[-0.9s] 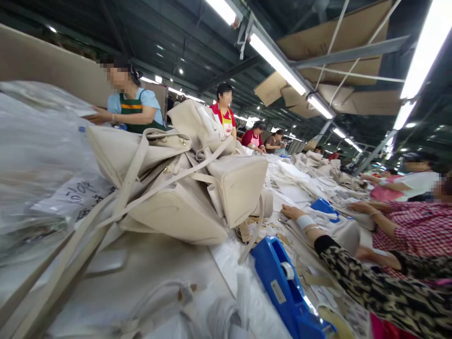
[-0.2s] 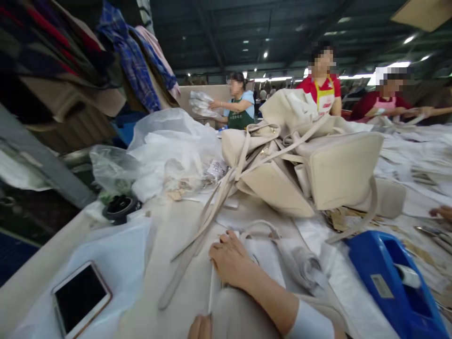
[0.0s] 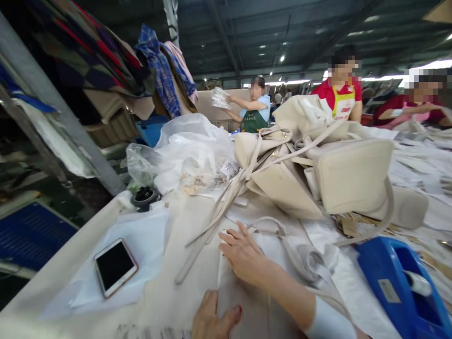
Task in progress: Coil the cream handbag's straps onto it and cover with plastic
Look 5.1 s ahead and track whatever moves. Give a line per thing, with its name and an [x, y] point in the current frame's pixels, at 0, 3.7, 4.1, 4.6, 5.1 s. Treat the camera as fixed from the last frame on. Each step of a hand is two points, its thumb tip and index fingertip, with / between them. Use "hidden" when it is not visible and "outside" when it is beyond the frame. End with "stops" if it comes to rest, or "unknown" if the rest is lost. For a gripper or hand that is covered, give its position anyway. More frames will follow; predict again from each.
cream handbag with taped wrap band: [265, 287] [265, 147] [251, 96] [251, 129] [246, 135]
right hand: [228, 257]/[223, 259] [278, 71]/[284, 77] [266, 71]/[270, 67] [259, 103]/[259, 105] [264, 85]/[263, 84]

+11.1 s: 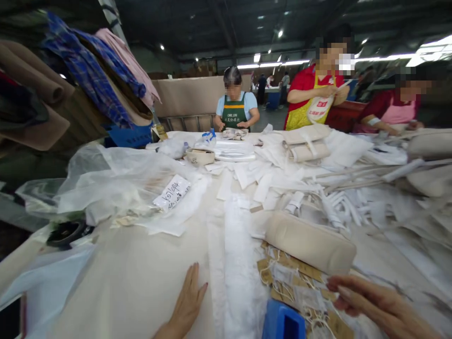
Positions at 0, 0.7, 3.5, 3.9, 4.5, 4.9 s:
cream handbag with coiled straps: [309, 234] [309, 234] [226, 245] [145, 312] [142, 313] [139, 310]
left hand: [200, 284]/[195, 265] [242, 234]/[236, 215] [158, 280]/[172, 252] outside/[94, 327] [121, 273]/[134, 258] [133, 259]/[131, 267]

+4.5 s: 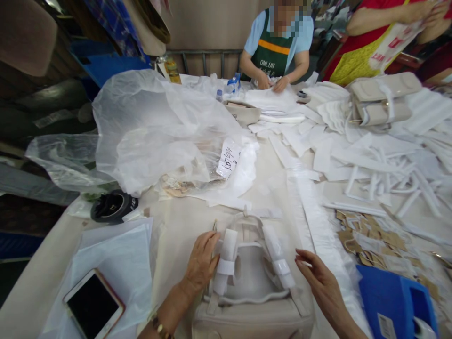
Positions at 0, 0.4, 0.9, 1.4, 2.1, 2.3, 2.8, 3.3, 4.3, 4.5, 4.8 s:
left hand: [213, 253]/[220, 236] [221, 238]/[221, 245] [219, 233]/[220, 230] [213, 278]/[216, 272] [207, 299]/[213, 296] [206, 296]/[213, 293] [213, 262]/[212, 255] [223, 249]/[217, 251] [218, 236]/[207, 243] stops
right hand: [299, 261]/[296, 253] [281, 247]/[276, 239] [287, 248]/[289, 238] [302, 290]/[296, 292] [298, 295]/[289, 298] [297, 294]/[291, 301] [299, 291]/[290, 281] [282, 260]/[290, 269] [275, 275]/[267, 270] [275, 272]/[269, 269] [295, 291]/[285, 277]

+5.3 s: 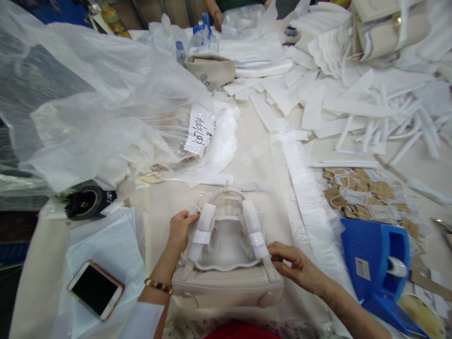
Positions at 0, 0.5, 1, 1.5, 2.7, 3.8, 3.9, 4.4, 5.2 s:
cream handbag with coiled straps: [227, 256] [230, 258] [230, 260] [232, 262] [246, 286] [246, 290] [246, 292] [246, 295] [243, 281]
left hand: [200, 214]/[190, 221] [200, 214]/[191, 221] [187, 233]/[187, 225] [201, 291]/[197, 267] [224, 275]/[211, 266] [218, 257]/[198, 240] [216, 262]/[200, 244] [278, 302]/[260, 276] [270, 273]/[255, 260]
right hand: [274, 262]/[265, 263] [272, 259]/[269, 267] [271, 263]/[265, 271] [292, 297]/[270, 265] [274, 280]/[277, 269] [273, 297]/[271, 279] [274, 295]/[270, 277] [267, 268]/[282, 272] [271, 258]/[273, 244]

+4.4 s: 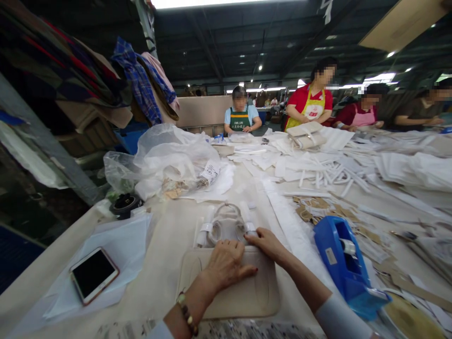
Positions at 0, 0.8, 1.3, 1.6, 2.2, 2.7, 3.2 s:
cream handbag with coiled straps: [228, 266] [228, 263] [229, 262] [228, 262] [228, 257] [227, 255] [226, 251]
left hand: [255, 270]/[242, 252] [250, 251]/[240, 249] [212, 232]/[204, 230] [211, 230]/[209, 232] [234, 210]/[237, 214] [231, 209]/[234, 213] [238, 222]/[237, 222]
right hand: [245, 235]/[257, 241] [250, 234]/[252, 228] [243, 251]/[231, 242] [240, 251]/[232, 254] [241, 254]/[230, 248] [250, 233]/[250, 230] [248, 229]/[245, 228]

